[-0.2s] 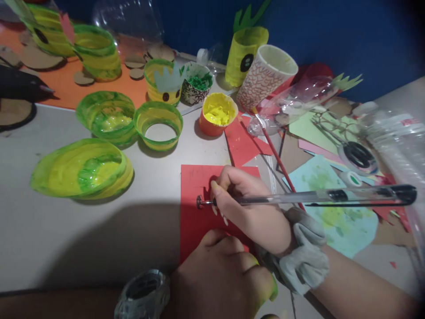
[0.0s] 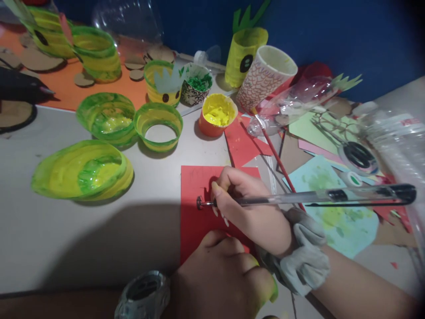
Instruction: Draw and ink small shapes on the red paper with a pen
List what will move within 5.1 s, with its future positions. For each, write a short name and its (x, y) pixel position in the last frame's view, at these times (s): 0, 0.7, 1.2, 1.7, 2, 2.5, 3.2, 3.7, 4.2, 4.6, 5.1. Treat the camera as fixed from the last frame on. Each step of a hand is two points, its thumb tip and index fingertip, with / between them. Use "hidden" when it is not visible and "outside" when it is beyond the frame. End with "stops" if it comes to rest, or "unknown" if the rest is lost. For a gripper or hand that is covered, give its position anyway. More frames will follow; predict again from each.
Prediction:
clear pen with black cap: (314, 196) (290, 196) (288, 198) (289, 197) (293, 198) (304, 199) (306, 199) (308, 199) (311, 199) (311, 200) (307, 200)
left hand: outside/(249, 287) (262, 281)/(245, 268) (249, 288)/(238, 268) (247, 285)/(241, 270) (251, 292)/(242, 271) (260, 282)/(253, 270) (258, 277)/(249, 278) (257, 277)/(248, 275) (265, 276)/(250, 276) (264, 276)/(250, 275) (263, 280)/(251, 278)

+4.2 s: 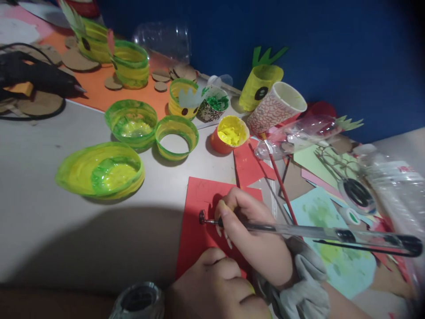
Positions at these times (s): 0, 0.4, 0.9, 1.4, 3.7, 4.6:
clear pen with black cap: (315, 233) (314, 233) (311, 233) (314, 233) (287, 227) (293, 227)

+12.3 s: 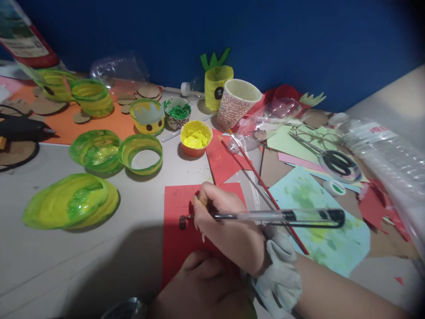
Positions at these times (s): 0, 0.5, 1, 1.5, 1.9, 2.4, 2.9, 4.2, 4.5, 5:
clear pen with black cap: (268, 216) (271, 218) (273, 215) (271, 215) (272, 217) (274, 217) (269, 213) (258, 206) (289, 221) (274, 214)
left hand: outside/(245, 303) outside/(245, 302) outside/(240, 300) outside/(244, 303) outside/(242, 305) outside/(243, 303) (249, 316)/(241, 293) unknown
right hand: (198, 204)/(208, 215) (199, 204)/(209, 216) (198, 208)/(210, 220) (194, 213)/(207, 223) (195, 216)/(206, 226) (193, 204)/(207, 215) (195, 205)/(207, 216) (190, 198)/(205, 213) (201, 194)/(212, 202) (204, 204)/(217, 219)

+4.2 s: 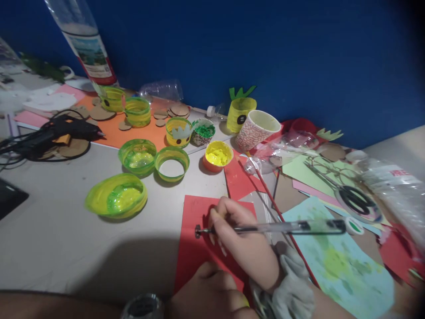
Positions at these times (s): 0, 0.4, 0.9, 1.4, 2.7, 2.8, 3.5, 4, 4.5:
clear pen with black cap: (276, 228) (305, 247) (290, 239) (296, 247) (297, 243) (296, 233) (298, 235) (300, 241) (301, 244)
right hand: (210, 209)/(222, 225) (223, 208)/(230, 216) (221, 217)/(232, 234) (219, 218)/(230, 233) (219, 221)/(233, 236) stops

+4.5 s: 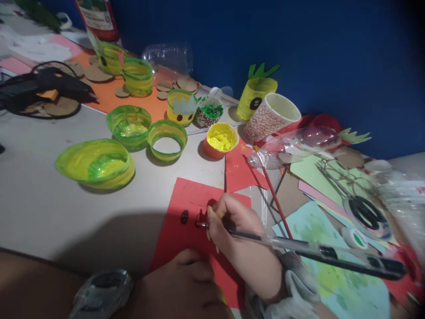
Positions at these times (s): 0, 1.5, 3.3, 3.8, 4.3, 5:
clear pen with black cap: (301, 248) (310, 244) (263, 230) (273, 230) (286, 236) (257, 221)
left hand: (214, 315)/(189, 315) (221, 316)/(218, 301) unknown
right hand: (209, 211)/(223, 229) (214, 210)/(226, 229) (211, 206)/(215, 217) (219, 205)/(222, 217) (223, 202)/(222, 209) (267, 233)/(264, 230)

